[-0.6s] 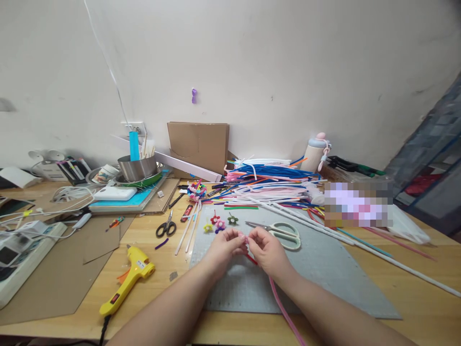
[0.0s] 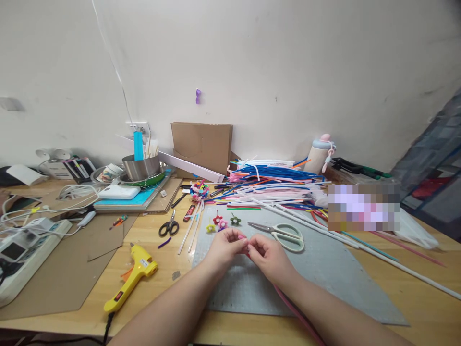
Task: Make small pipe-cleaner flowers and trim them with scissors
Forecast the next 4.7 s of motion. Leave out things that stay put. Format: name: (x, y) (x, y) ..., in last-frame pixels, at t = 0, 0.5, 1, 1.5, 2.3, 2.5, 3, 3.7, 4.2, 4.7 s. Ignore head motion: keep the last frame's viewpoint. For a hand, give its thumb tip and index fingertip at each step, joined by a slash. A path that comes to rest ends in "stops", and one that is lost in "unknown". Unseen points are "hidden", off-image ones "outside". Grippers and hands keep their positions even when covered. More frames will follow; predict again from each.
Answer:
long pink pipe cleaner: (279, 292) (272, 287) (267, 284) (268, 282) (277, 278) (276, 277) (275, 284) (278, 285) (280, 279) (277, 277)

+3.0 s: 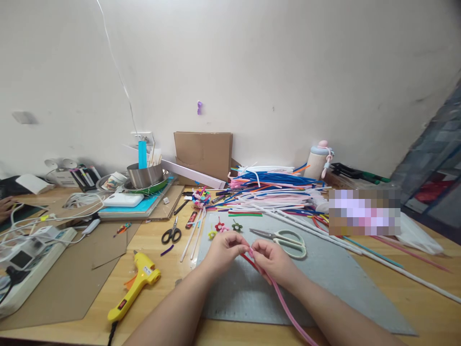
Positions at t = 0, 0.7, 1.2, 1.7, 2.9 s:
long pink pipe cleaner: (278, 290) (281, 292) (282, 285) (279, 283) (256, 280)
left hand: (250, 248)/(249, 249) (251, 247)/(249, 249) (248, 244)/(246, 245) (246, 242)/(243, 244) (238, 265)/(233, 272)
right hand: (249, 251)/(252, 258) (251, 250)/(254, 255) (254, 248)/(258, 260) (253, 247)/(255, 260) (258, 283)/(255, 285)

